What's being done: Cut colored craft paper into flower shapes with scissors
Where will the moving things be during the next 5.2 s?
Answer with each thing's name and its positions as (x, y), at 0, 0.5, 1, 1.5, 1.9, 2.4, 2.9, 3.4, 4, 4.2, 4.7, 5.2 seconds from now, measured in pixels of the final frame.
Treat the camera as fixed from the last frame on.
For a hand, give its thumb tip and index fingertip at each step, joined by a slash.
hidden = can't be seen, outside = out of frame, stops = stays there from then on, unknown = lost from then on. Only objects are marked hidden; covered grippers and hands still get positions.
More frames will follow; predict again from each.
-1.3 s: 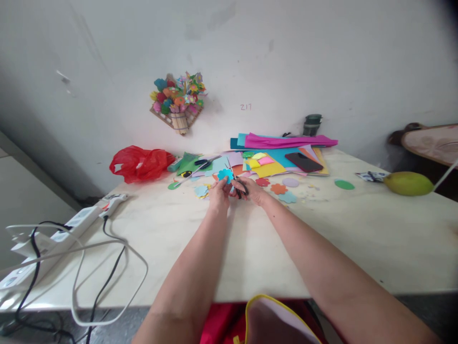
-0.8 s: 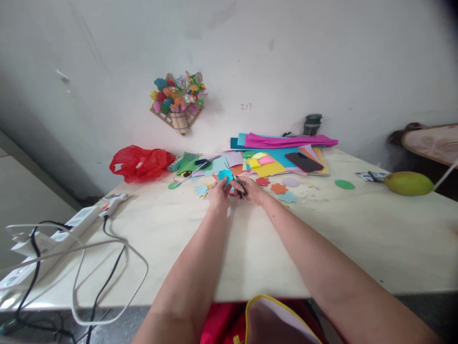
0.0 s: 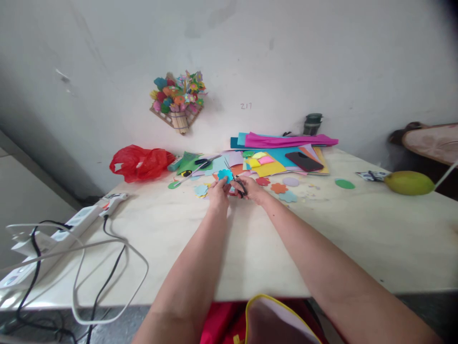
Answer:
turquoise paper flower: (225, 176) (226, 178) (234, 182) (241, 190) (236, 184) (226, 177) stops
black-handled scissors: (236, 181) (240, 179) (249, 172) (246, 174) (247, 170) (240, 178) (238, 181) stops
left hand: (227, 177)/(222, 181) (229, 178)/(223, 181) (235, 183)/(232, 182) (242, 190)/(239, 188) (238, 183)/(232, 185) (228, 176)/(222, 182) (225, 176)/(220, 181) (225, 177)/(220, 181) (225, 176)/(219, 182) (225, 176)/(218, 183) (225, 176)/(218, 182) (224, 176)/(220, 179)
right hand: (227, 184)/(234, 186) (230, 183)/(239, 185) (240, 180)/(245, 176) (242, 183)/(242, 175) (240, 178)/(243, 173) (234, 183)/(240, 185) (233, 188)/(238, 191) (231, 186)/(237, 191) (230, 188)/(237, 190) stops

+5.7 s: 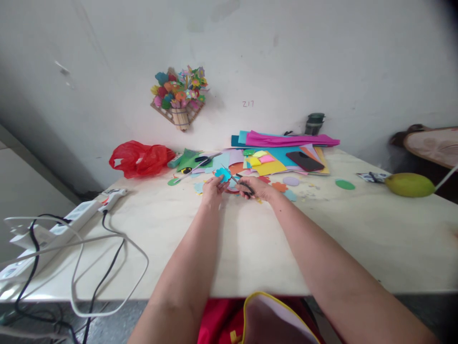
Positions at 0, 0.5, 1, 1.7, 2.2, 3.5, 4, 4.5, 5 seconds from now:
turquoise paper flower: (223, 175) (223, 175) (223, 174) (225, 175) (226, 173) (230, 172) (233, 173) (231, 175) (228, 175)
black-handled scissors: (238, 181) (239, 180) (239, 180) (239, 179) (237, 178) (242, 171) (245, 169) (244, 171) (243, 178)
left hand: (224, 175)/(220, 177) (224, 175)/(220, 176) (223, 175)/(220, 175) (225, 176)/(222, 175) (226, 172)/(227, 179) (231, 172)/(226, 178) (235, 173)/(231, 177) (234, 175)/(230, 176) (231, 175)/(228, 175)
right hand: (232, 190)/(239, 190) (232, 190)/(238, 189) (232, 189)/(236, 186) (233, 185)/(240, 186) (230, 181)/(236, 185) (233, 177)/(238, 175) (236, 175)/(242, 170) (235, 178)/(240, 174) (238, 184)/(244, 187)

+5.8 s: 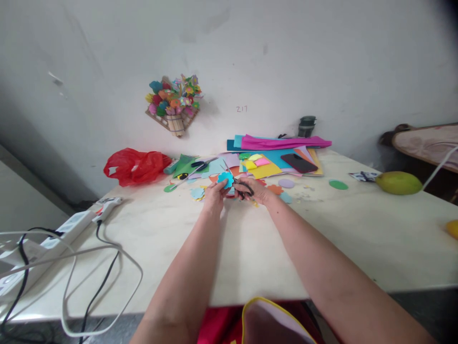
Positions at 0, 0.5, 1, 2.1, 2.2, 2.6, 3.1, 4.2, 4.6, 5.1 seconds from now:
turquoise paper flower: (225, 179) (223, 178) (222, 178) (221, 178) (221, 178) (227, 181) (236, 190) (226, 183) (220, 180) (220, 180)
black-handled scissors: (238, 183) (234, 184) (231, 184) (230, 185) (230, 185) (243, 174) (241, 175) (240, 173) (238, 183) (237, 185)
left hand: (229, 179)/(225, 181) (226, 178)/(222, 183) (224, 179)/(222, 186) (224, 179)/(221, 187) (224, 179)/(221, 185) (229, 180)/(224, 183) (238, 189)/(236, 188) (228, 179)/(225, 182) (222, 177)/(218, 181) (221, 177)/(218, 181)
right hand: (231, 188)/(236, 190) (227, 186)/(231, 190) (224, 187)/(228, 190) (220, 187)/(227, 189) (220, 188)/(228, 189) (232, 179)/(239, 178) (237, 184)/(239, 177) (232, 182)/(237, 176) (230, 189)/(239, 192) (230, 193)/(238, 193)

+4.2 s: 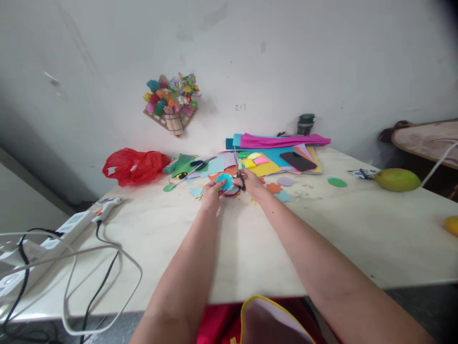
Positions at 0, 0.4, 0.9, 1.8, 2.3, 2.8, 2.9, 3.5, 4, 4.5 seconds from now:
black-handled scissors: (239, 172) (237, 182) (236, 184) stops
right hand: (230, 181)/(236, 175) (228, 188)/(237, 191) (229, 192)/(237, 192) (227, 192)/(235, 192) (227, 191)/(235, 192) (227, 193)/(234, 193) (226, 194)/(234, 193) (227, 195)/(234, 194) stops

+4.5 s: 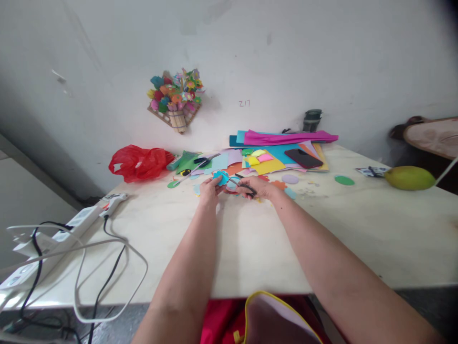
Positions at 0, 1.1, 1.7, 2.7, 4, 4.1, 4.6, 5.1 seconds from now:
turquoise paper flower: (221, 178) (221, 177) (216, 177) (237, 182) (230, 184) stops
black-handled scissors: (240, 184) (240, 184) (247, 182) (245, 169) (245, 183) stops
left hand: (223, 175)/(219, 177) (222, 174)/(218, 177) (218, 174)/(214, 178) (241, 182)/(238, 183) (233, 183)/(231, 183) stops
right hand: (233, 194)/(238, 193) (233, 192)/(239, 192) (242, 185)/(248, 190) (240, 177)/(242, 169) (241, 186)/(245, 191) (242, 187)/(245, 192) (243, 190)/(245, 194) (242, 192)/(245, 193)

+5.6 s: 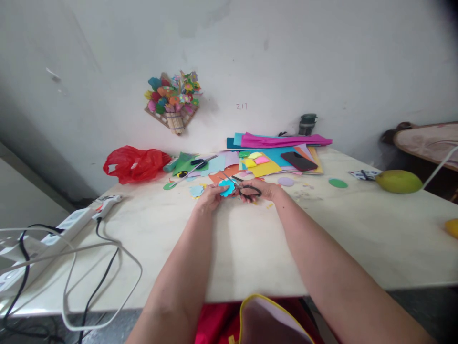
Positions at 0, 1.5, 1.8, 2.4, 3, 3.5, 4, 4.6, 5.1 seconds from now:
black-handled scissors: (241, 187) (236, 183) (234, 182) (234, 183) (236, 185) (243, 179) (243, 174) stops
left hand: (230, 187)/(230, 186) (228, 179)/(222, 183) (227, 179)/(221, 182) (225, 180)/(220, 182) (226, 182)/(222, 183) (231, 185)/(226, 186) (234, 188)/(229, 189) (233, 185)/(228, 187) (236, 189)/(232, 190)
right hand: (237, 194)/(241, 195) (230, 188)/(235, 191) (229, 189)/(234, 190) (226, 191)/(233, 190) (227, 193)/(234, 191) (237, 187)/(241, 186) (236, 184)/(240, 179) (236, 182)/(240, 176) (235, 185)/(237, 177)

